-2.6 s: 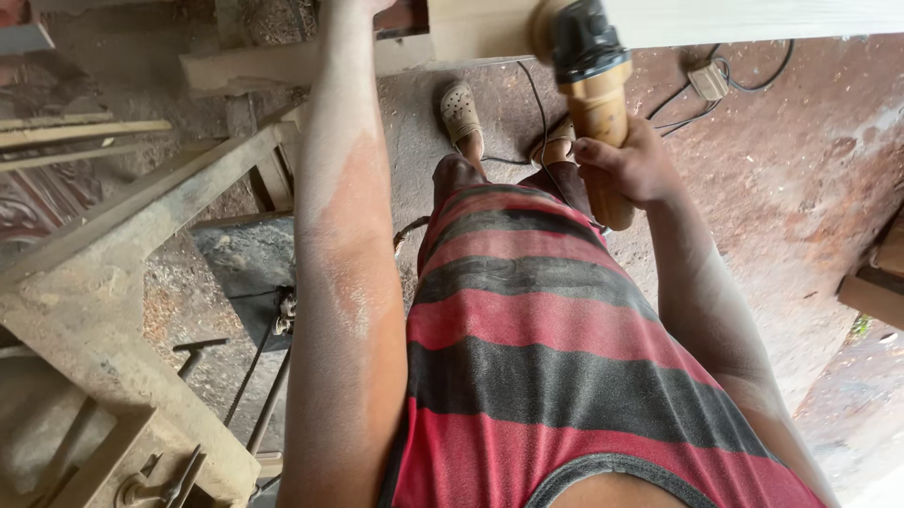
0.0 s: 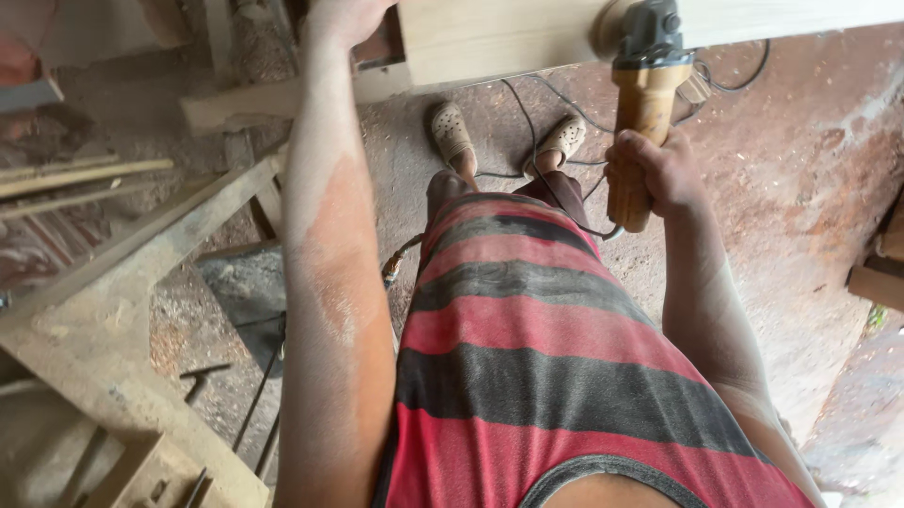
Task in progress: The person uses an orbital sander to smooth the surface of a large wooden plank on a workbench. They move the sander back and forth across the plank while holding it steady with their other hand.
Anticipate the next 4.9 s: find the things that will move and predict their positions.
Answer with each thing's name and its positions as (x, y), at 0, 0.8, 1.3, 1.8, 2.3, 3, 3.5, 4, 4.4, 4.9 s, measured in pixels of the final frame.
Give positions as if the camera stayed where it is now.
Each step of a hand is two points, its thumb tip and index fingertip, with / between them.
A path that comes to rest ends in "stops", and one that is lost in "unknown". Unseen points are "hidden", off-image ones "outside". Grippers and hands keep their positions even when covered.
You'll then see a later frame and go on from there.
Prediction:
yellow and black power sander: (646, 102) (500, 106) (503, 110) (546, 118) (729, 134) (736, 167) (829, 162) (894, 156) (859, 151) (660, 157)
right hand: (626, 136)/(621, 140) (493, 157)/(496, 140) (492, 159)/(496, 146) (532, 164)/(538, 152) (697, 166)/(696, 163) (718, 204)/(719, 193) (800, 186)/(796, 181) (870, 166)/(857, 168) (829, 169)/(814, 167) (645, 194)/(643, 185)

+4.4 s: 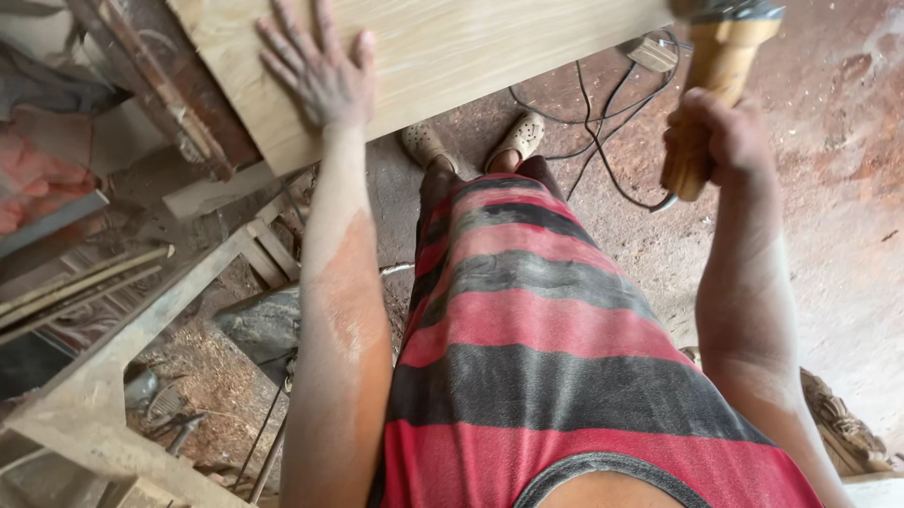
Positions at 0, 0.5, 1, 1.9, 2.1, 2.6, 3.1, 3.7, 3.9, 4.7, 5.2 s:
yellow and black power sander: (720, 68) (490, 133) (348, 154) (450, 114) (428, 119) (359, 118) (502, 80) (671, 43) (702, 27) (864, 18) (869, 4)
right hand: (690, 96)/(688, 96) (488, 174)/(490, 164) (362, 199)/(373, 178) (444, 156)/(455, 147) (424, 159)/(438, 150) (358, 155)/(378, 143) (495, 118)/(504, 121) (652, 76)/(650, 79) (680, 59)/(678, 66) (845, 22)/(836, 25) (839, 25)/(824, 35)

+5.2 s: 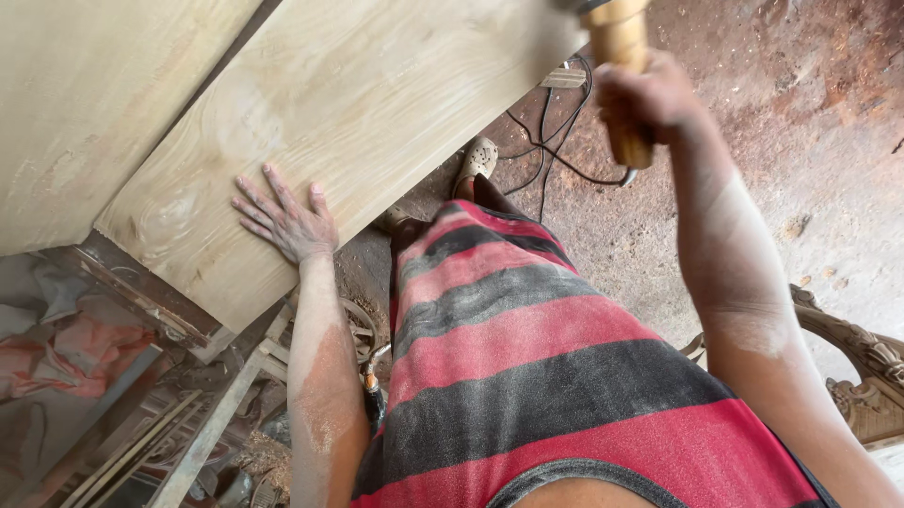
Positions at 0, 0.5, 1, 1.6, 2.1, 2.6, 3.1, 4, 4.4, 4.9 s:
yellow and black power sander: (619, 42) (622, 24) (747, 27) (600, 71) (745, 52) (508, 141) (533, 74) (308, 274) (338, 263) (324, 240)
left hand: (313, 183)/(261, 164) (315, 183)/(261, 165) (314, 184)/(262, 167) (315, 180)/(261, 165) (312, 175)/(264, 158) (300, 168)/(246, 158) (292, 268)/(237, 285) (321, 289)/(236, 307) (322, 289)/(238, 308) (317, 287)/(245, 301)
right hand: (598, 71)/(601, 73) (607, 54)/(609, 55) outside (595, 116)/(600, 103) (735, 19)/(733, 30) (521, 184)/(522, 163) (540, 118)/(544, 115) (332, 303)/(336, 277) (359, 295)/(362, 268) (343, 272)/(350, 244)

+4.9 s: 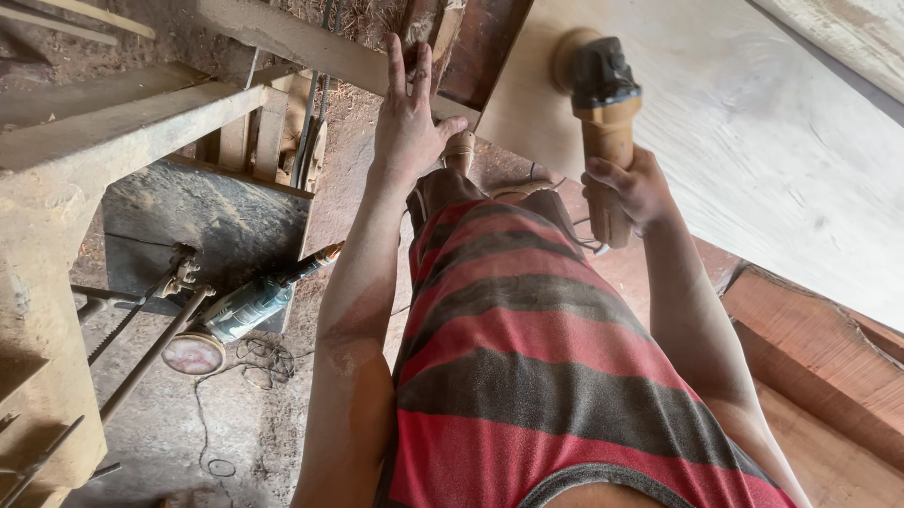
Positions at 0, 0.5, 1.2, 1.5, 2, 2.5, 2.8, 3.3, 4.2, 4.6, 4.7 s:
yellow and black power sander: (607, 130) (590, 104) (584, 87) (635, 103) (574, 165) (620, 145) (570, 135) (627, 125) (654, 160) (517, 105) (511, 92)
large pale wooden plank: (699, 134) (699, 134) (699, 134) (699, 134) (699, 134) (699, 134) (699, 134) (695, 122) (628, 124) (625, 136) (629, 142)
left hand: (466, 124)/(418, 39) (466, 120)/(428, 46) (479, 137)/(421, 48) (478, 136)/(422, 48) (456, 105)/(425, 52) (419, 109)/(412, 111) (433, 103)/(420, 111) (527, 109)/(522, 47) (395, 103)/(373, 85) (432, 130)/(425, 108) (441, 138)/(430, 111)
right hand: (590, 165)/(593, 153) (577, 145)/(582, 135) (568, 130)/(575, 124) (618, 137)/(618, 133) (566, 212)/(570, 185) (600, 184)/(603, 172) (560, 172)/(563, 160) (612, 152)/(608, 150) (632, 186)/(626, 181) (509, 151)/(516, 142) (501, 133)/(508, 124)

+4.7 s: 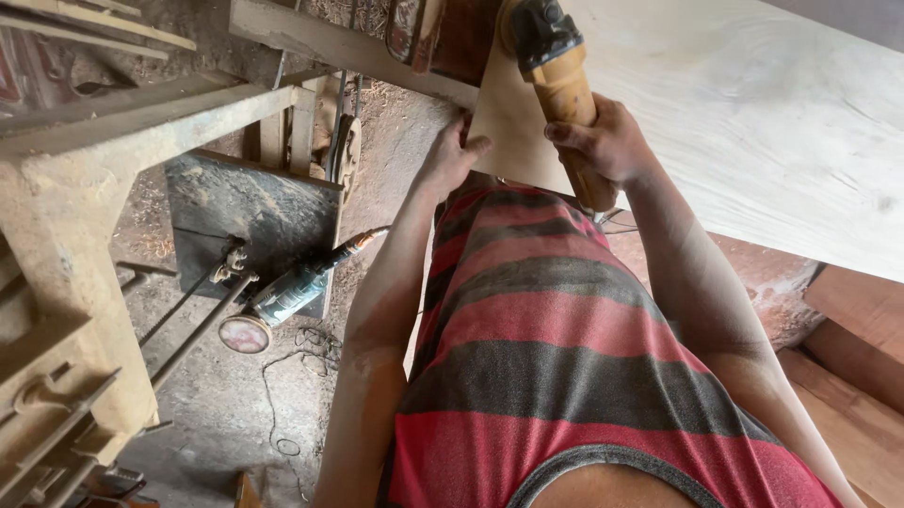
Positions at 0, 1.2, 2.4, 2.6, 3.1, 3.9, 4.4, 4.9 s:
yellow and black power sander: (561, 87) (658, 70) (548, 18) (559, 10) (556, 17) (739, 56) (733, 72) (792, 104)
large pale wooden plank: (692, 127) (727, 117) (694, 115) (707, 111) (710, 117) (698, 131) stops
left hand: (492, 139)/(480, 114) (488, 155)/(463, 89) (485, 135)/(461, 78) (485, 141)/(462, 82) (490, 156)/(460, 75) (594, 15)/outside (601, 6)/outside outside
right hand: (552, 130)/(559, 120) (637, 90)/(638, 95) (532, 50)/(539, 53) (540, 39)/(547, 44) (535, 45)/(545, 51) (720, 66)/(707, 80) (707, 82)/(695, 92) (773, 112)/(758, 120)

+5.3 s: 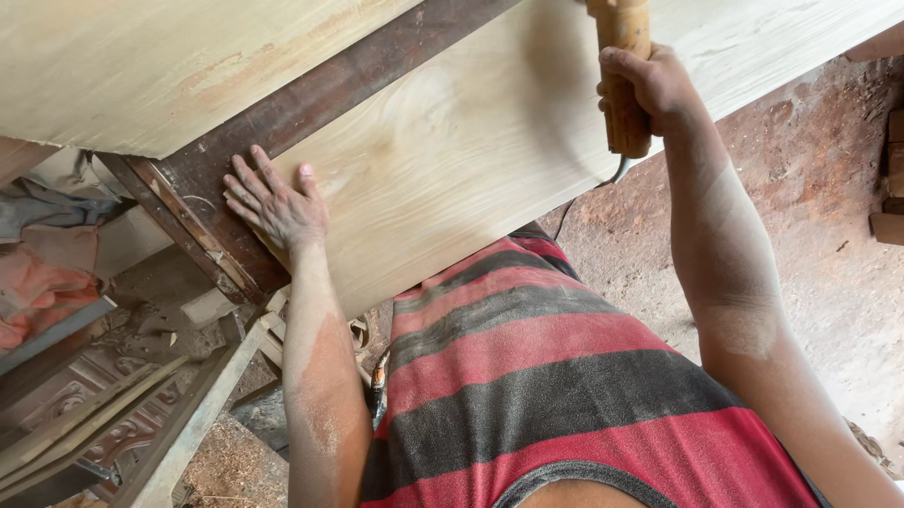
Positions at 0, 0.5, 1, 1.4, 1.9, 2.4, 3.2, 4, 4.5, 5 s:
yellow and black power sander: (621, 35) (664, 33) (597, 66) (680, 50) (498, 147) (613, 82) (486, 144) (401, 205) (381, 214) (428, 186)
left hand: (304, 162)/(250, 146) (302, 161)/(252, 147) (305, 157)/(253, 142) (304, 160)/(253, 145) (300, 157)/(252, 139) (301, 156)/(252, 139) (300, 144)/(249, 134) (352, 258)/(265, 257) (362, 266)/(318, 242) (367, 264)/(325, 240)
right hand: (607, 54)/(609, 59) (644, 51)/(641, 67) (583, 94)/(584, 94) (670, 42)/(662, 51) (498, 183)/(504, 163) (599, 102)/(601, 105) (487, 179)/(490, 168) (411, 239)/(417, 226) (379, 242)/(395, 226) (424, 215)/(438, 203)

